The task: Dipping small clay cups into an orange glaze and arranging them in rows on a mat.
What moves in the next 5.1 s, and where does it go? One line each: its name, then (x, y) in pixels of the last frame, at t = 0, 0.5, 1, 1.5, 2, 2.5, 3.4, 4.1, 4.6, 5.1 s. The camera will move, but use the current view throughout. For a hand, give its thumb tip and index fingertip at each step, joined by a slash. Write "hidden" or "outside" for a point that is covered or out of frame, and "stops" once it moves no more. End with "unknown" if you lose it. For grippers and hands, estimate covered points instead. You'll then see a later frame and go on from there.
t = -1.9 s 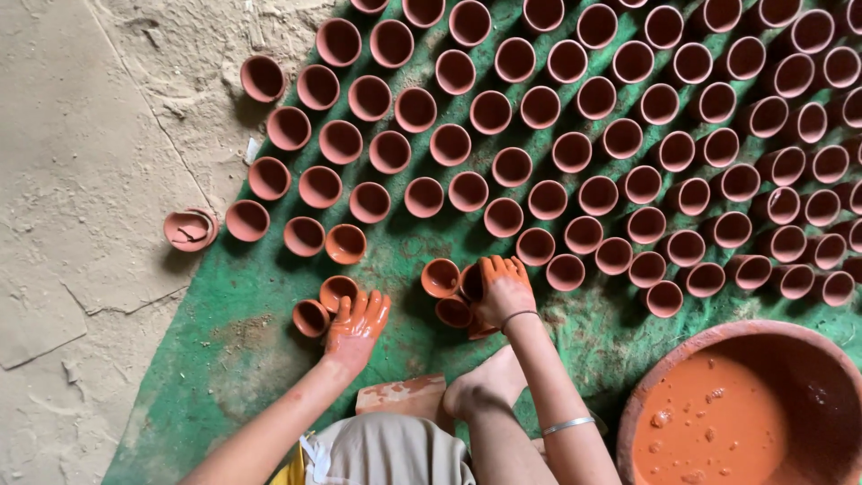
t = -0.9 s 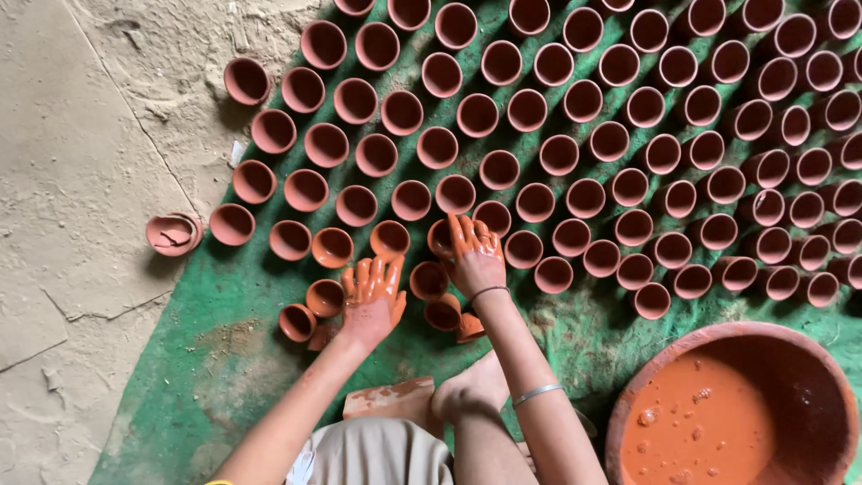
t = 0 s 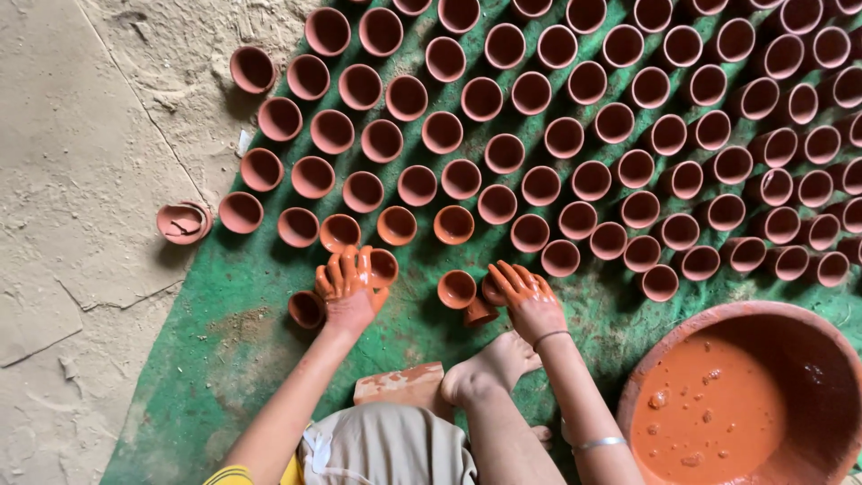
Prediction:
orange glazed clay cup: (315, 289) (315, 289) (315, 289) (315, 289) (315, 289) (315, 289) (311, 284) (308, 271) stops
orange glazed clay cup: (306, 310) (290, 291) (272, 270) (253, 247) (261, 253) stops
orange glazed clay cup: (333, 323) (333, 323) (333, 323) (333, 323) (333, 323) (333, 323) (333, 323) (334, 296) (344, 296) hidden
orange glazed clay cup: (497, 288) (493, 269) (486, 250) (498, 254) stops
orange glazed clay cup: (457, 288) (457, 288) (457, 288) (444, 285) (449, 283) (443, 281) (436, 267) (443, 275) stops
orange glazed clay cup: (480, 313) (480, 313) (480, 313) hidden hidden hidden hidden (472, 300) (470, 303) (499, 333)
left hand: (386, 289)/(367, 248) (342, 305)/(303, 266) (342, 298)/(317, 261) (283, 254)/(231, 232) (314, 268)/(336, 233) (311, 278)/(327, 239) (320, 304)/(313, 261) (343, 313)/(340, 284) (346, 317)/(343, 273) (413, 307)/(412, 263)
right hand: (516, 306)/(491, 266) (492, 291)/(498, 246) (482, 278)/(492, 229) (463, 312)/(454, 262) (461, 302)/(450, 263) (451, 305)/(444, 262) (446, 293)/(440, 248) (473, 314)/(458, 282) (472, 317)/(463, 281) (498, 352)/(494, 309)

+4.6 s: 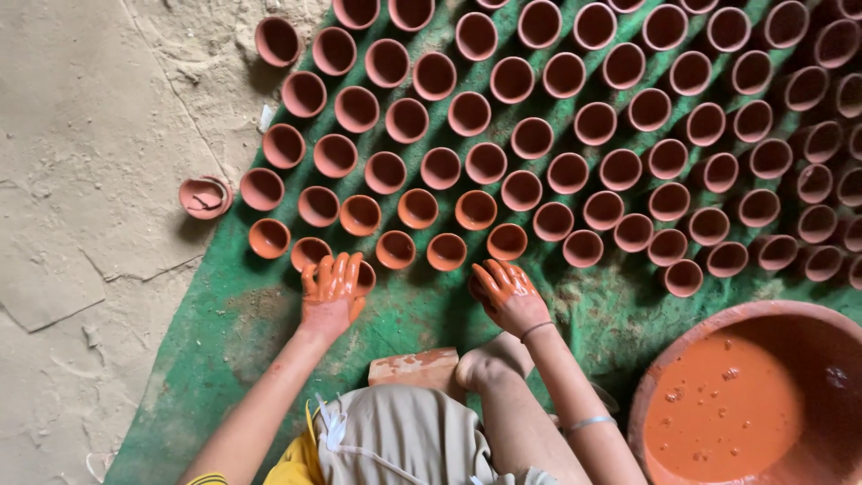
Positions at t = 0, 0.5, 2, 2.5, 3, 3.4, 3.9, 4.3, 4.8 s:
orange glazed clay cup: (483, 286) (510, 313) (485, 336) stops
bunch of small clay cups: hidden hidden outside outside outside (581, 476) (575, 469) outside outside
left hand: (360, 301)/(356, 257) (427, 289)/(425, 245) (669, 403)/(683, 404) (560, 376)/(581, 383) (552, 379)/(576, 382) (554, 376)/(579, 379) (562, 396)/(582, 394) (569, 423)/(555, 417) (574, 440)/(580, 455)
right hand: (485, 300)/(476, 264) (512, 335)/(508, 291) outside outside (525, 471)/(563, 475) (538, 466)/(561, 460) (538, 449)/(556, 447) outside/(602, 442) (589, 467)/(576, 429)

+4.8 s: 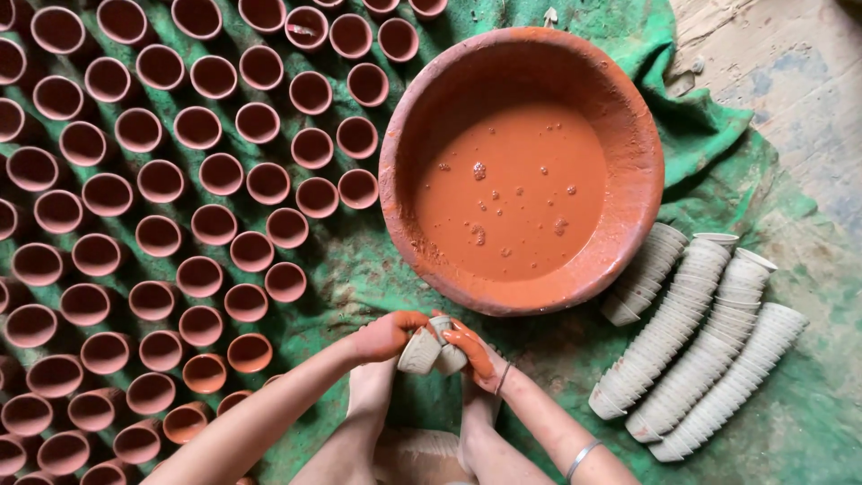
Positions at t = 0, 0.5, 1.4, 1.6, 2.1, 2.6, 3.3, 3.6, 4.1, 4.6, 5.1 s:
bunch of small clay cups: (430, 350) (442, 351) (399, 300) (397, 301) (398, 300) (397, 301) (386, 290) (382, 296) (392, 356) (373, 306) (342, 305)
short stack of pale unglazed cups: (637, 286) (637, 286) (637, 286) (637, 286) (647, 307) (648, 309) (528, 387) (475, 383) (458, 377) (457, 372) (458, 368)
left hand: (421, 337)/(437, 336) (426, 359)/(439, 332) (402, 326)/(406, 313) (395, 325)/(400, 313) (381, 323)/(395, 305) (381, 323)/(391, 307) (376, 312)/(388, 295) (378, 317)/(381, 311) (388, 348)/(408, 344) (380, 332)/(394, 314) (340, 337)/(354, 313)
right hand: (446, 333)/(431, 318) (465, 317)/(445, 319) (618, 340)/(677, 317) (619, 331)/(676, 312) (620, 316)/(683, 303) (623, 306)/(685, 292) (522, 386)/(538, 351) (469, 387)/(476, 339) (459, 357)/(441, 336) (456, 353)/(443, 335) (455, 353)/(450, 331)

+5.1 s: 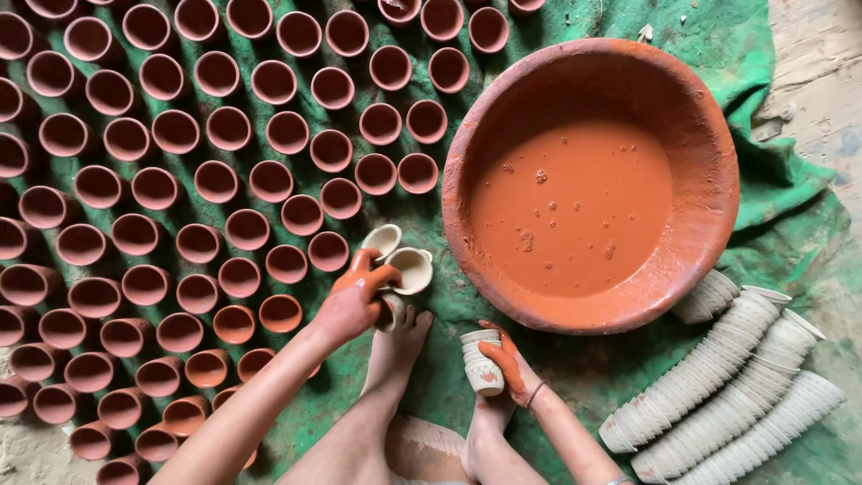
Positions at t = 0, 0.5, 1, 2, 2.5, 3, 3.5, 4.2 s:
bunch of small clay cups: (396, 272) (377, 283) (380, 281) (387, 280) (390, 281) (395, 280) stops
short stack of pale unglazed cups: (483, 361) (489, 344) (490, 344) (493, 347) (494, 349) (489, 346) (486, 343) (485, 339)
left hand: (380, 303)/(398, 284) (361, 326)/(375, 305) (419, 294)/(422, 283) (374, 321)/(396, 302) (382, 315)/(398, 307) (386, 318)/(408, 309) (389, 309)/(403, 306) (384, 310)/(396, 306)
right hand: (483, 346)/(480, 323) (477, 343)/(499, 317) (476, 344)/(497, 318) (479, 344)/(503, 318) (481, 343)/(505, 318) (474, 343)/(494, 325) stops

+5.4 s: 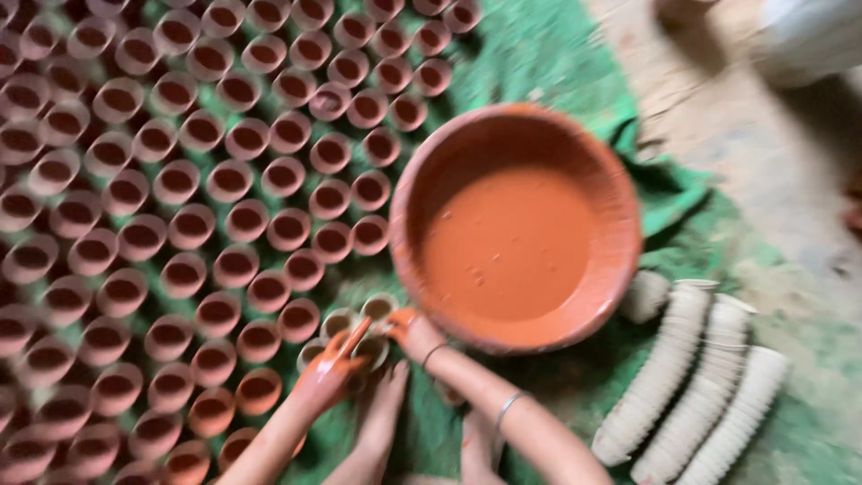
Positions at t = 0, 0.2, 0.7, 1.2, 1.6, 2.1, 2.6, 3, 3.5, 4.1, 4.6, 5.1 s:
bunch of small clay cups: (352, 337) (351, 332) (349, 332) (340, 328) (341, 335) (339, 333) (348, 323) (471, 226) (510, 220) (503, 239) (523, 242) (531, 221)
left hand: (350, 376)/(369, 362) (349, 381)/(363, 356) (335, 373)/(359, 350) (339, 376)/(356, 358) (341, 372)/(357, 353) (336, 362)/(356, 346) (354, 356)/(363, 337) (471, 246)/(481, 245) (505, 234)/(516, 228) (502, 245)/(513, 239) (515, 239)/(529, 225) (515, 223)/(522, 212)
right hand: (385, 329)/(389, 323) (384, 330)/(385, 323) (383, 331)/(383, 323) (339, 308)/(346, 302) (356, 306)/(341, 291) (444, 397)/(432, 366) (540, 419)/(563, 388) (513, 430)/(559, 400) (513, 429)/(557, 402) (514, 426)/(556, 399) stops

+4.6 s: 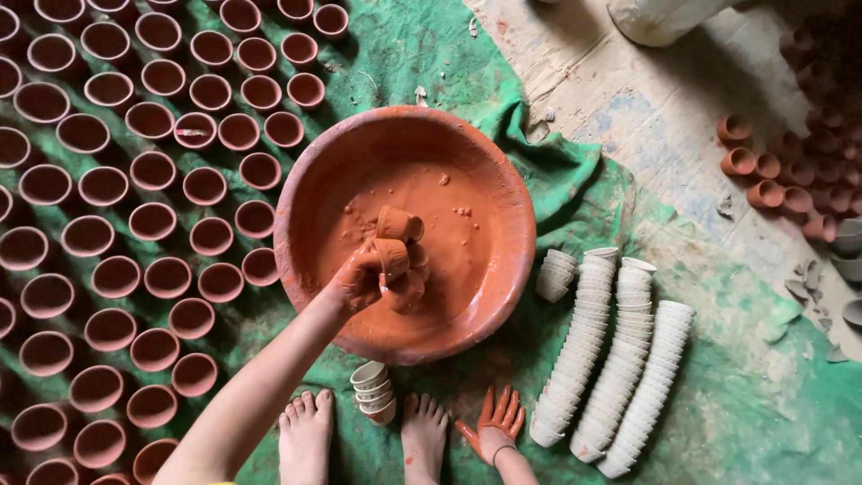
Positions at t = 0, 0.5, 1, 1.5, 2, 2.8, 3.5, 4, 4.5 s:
bunch of small clay cups: (399, 256) (398, 235) (373, 242) (375, 243) (368, 253) (333, 247) (355, 271) (365, 262) (365, 266)
left hand: (389, 255)/(403, 237) (382, 241)/(387, 228) (357, 239)/(372, 231) (375, 244)/(376, 241) (364, 253)/(368, 244) (351, 270)/(357, 267) (343, 262)/(338, 258) (352, 270)/(358, 257) (357, 254)/(361, 236)

